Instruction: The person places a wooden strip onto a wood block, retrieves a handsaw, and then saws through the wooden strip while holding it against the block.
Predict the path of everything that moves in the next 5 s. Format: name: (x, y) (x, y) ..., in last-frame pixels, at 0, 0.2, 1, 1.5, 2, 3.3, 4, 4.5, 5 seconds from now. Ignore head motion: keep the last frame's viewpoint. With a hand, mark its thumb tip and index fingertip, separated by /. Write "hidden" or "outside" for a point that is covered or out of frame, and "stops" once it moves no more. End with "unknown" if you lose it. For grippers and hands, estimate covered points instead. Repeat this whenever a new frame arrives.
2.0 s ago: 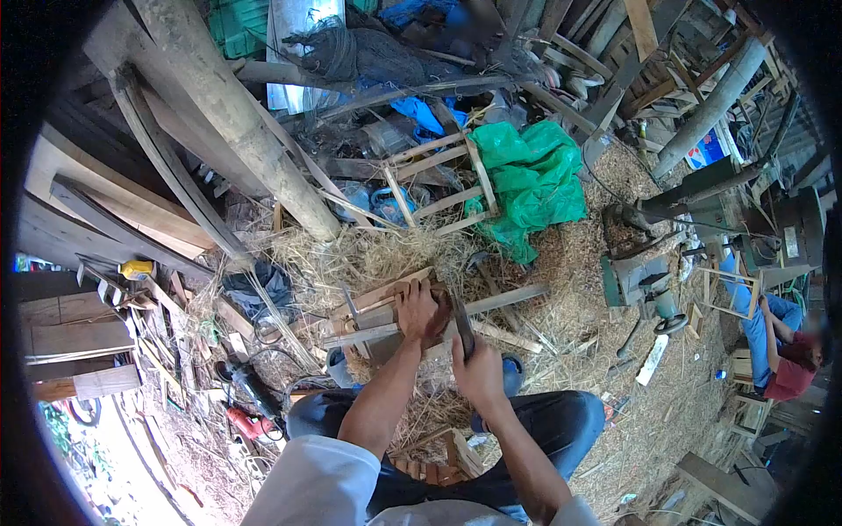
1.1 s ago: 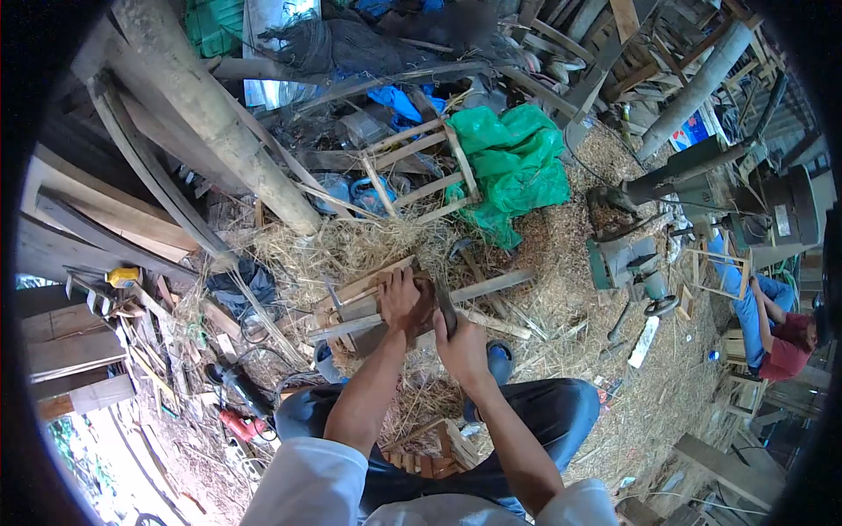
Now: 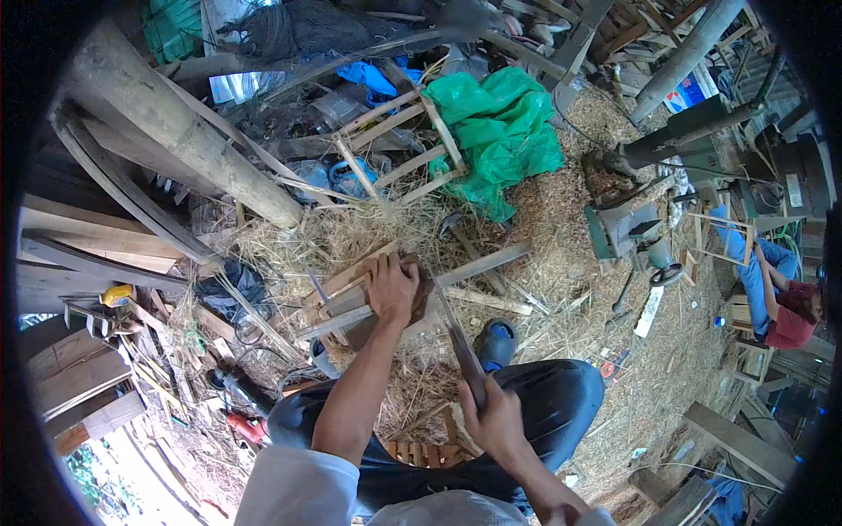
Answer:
handsaw with dark wooden handle: (454, 331) (447, 307) (469, 351) (464, 344) (458, 333) (462, 333) (432, 266) (431, 272) (444, 303)
right hand: (462, 377)/(471, 384) (452, 347)/(460, 348) (473, 405)/(480, 400) (466, 388)/(471, 377) (463, 376)/(469, 370) (466, 380)/(475, 384) (436, 301)/(444, 313) (435, 308)/(446, 318) (450, 337)/(462, 348)

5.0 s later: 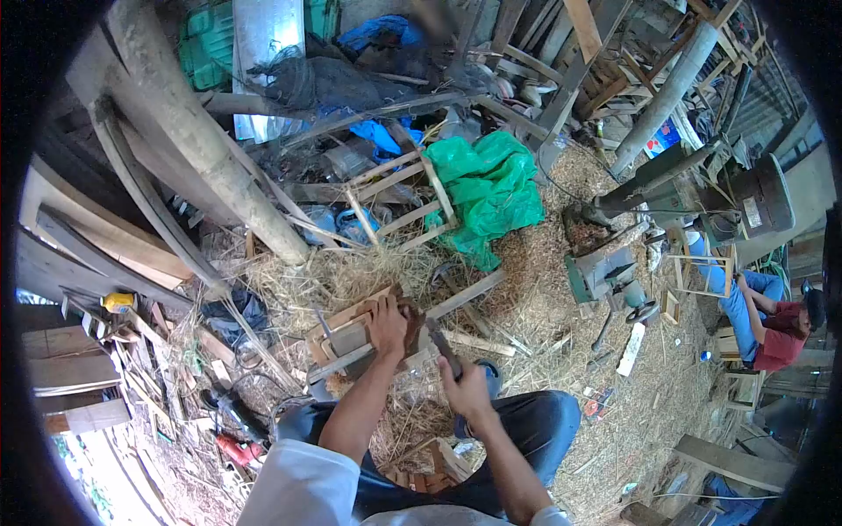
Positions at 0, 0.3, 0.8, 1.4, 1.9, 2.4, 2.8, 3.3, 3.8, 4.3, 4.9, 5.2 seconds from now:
handsaw with dark wooden handle: (434, 331) (433, 334) (419, 324) (415, 341) (423, 320) (418, 313) (421, 345) (429, 350) (426, 313) (435, 320) (488, 292) (494, 287)
long pale wooden strip: (416, 321) (414, 322) (405, 334) stops
left hand: (402, 306)/(390, 295) (407, 309)/(394, 298) (405, 309)/(390, 298) (405, 311)/(390, 299) (404, 307)/(389, 295) (404, 306)/(389, 297) (404, 306)/(390, 298) (406, 307)/(389, 296) (407, 309)/(391, 296) (403, 308)/(390, 298) (427, 341)/(424, 323) (423, 335)/(426, 321)
right hand: (438, 359)/(449, 371) (434, 355)/(445, 368) (423, 345)/(436, 354) (431, 356)/(448, 378) (439, 360)/(443, 366) (431, 340)/(438, 349) (438, 358)/(452, 376) (438, 379)/(443, 386) (438, 328)/(443, 339) (449, 358)/(450, 368) (498, 322)/(507, 325) (499, 317)/(507, 321)

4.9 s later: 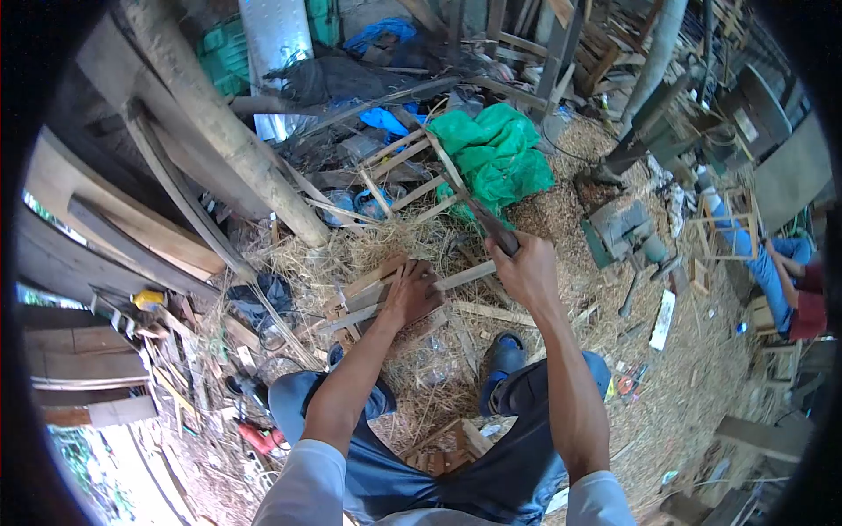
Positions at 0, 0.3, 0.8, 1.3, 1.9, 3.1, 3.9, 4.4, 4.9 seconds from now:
handsaw with dark wooden handle: (480, 214) (485, 208) (463, 209) (450, 217) (473, 214) (438, 277) (445, 291) (440, 282) (436, 278)
long pale wooden strip: (424, 289) (419, 288) (412, 288) (403, 288) (414, 279) (411, 289) (411, 284) stops
left hand: (439, 297)/(435, 278) (434, 290)/(437, 275) (434, 288)/(433, 273) (420, 289)/(423, 272) (421, 286)/(420, 271) (419, 291)/(418, 275) (424, 287)/(423, 272) (419, 288)/(420, 267) (425, 275)/(418, 264)
right hand: (493, 242)/(505, 250) (493, 236)/(505, 245) (477, 233)/(489, 240) (461, 237)/(479, 244) (484, 238)/(495, 243) (455, 314)/(470, 325) (459, 329)/(475, 345) (446, 326)/(462, 346) (446, 324)/(463, 348)

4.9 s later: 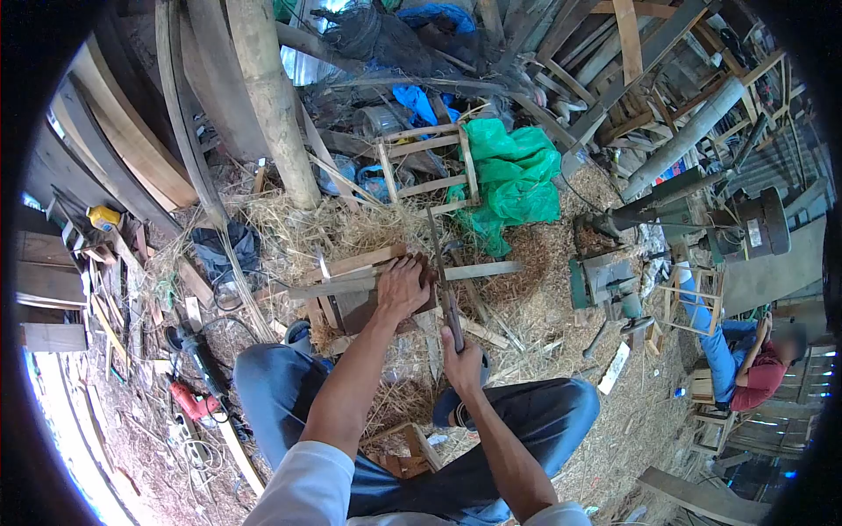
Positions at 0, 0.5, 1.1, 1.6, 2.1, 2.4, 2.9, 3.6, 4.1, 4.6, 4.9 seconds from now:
handsaw with dark wooden handle: (443, 283) (443, 301) (444, 323) (439, 271) (451, 322) (455, 304) (440, 269) (451, 266) (451, 333) (464, 327) (475, 331)
left hand: (428, 275)/(421, 261) (429, 275)/(424, 261) (428, 273)/(422, 261) (427, 277)/(422, 265) (431, 275)/(423, 265) (429, 273)/(422, 265) (425, 276)/(421, 264) (432, 272)/(425, 262) (429, 274)/(422, 260) (417, 287)/(426, 266) (423, 286)/(426, 279)
right hand: (445, 332)/(453, 359) (448, 342)/(450, 363) (446, 364)/(448, 376) (451, 324)/(456, 344) (456, 345)/(460, 367) (460, 329)/(464, 358) (449, 309)/(455, 337) (465, 309)/(463, 337) (457, 361)/(459, 380) (470, 373)/(477, 385) (479, 371)/(487, 381)

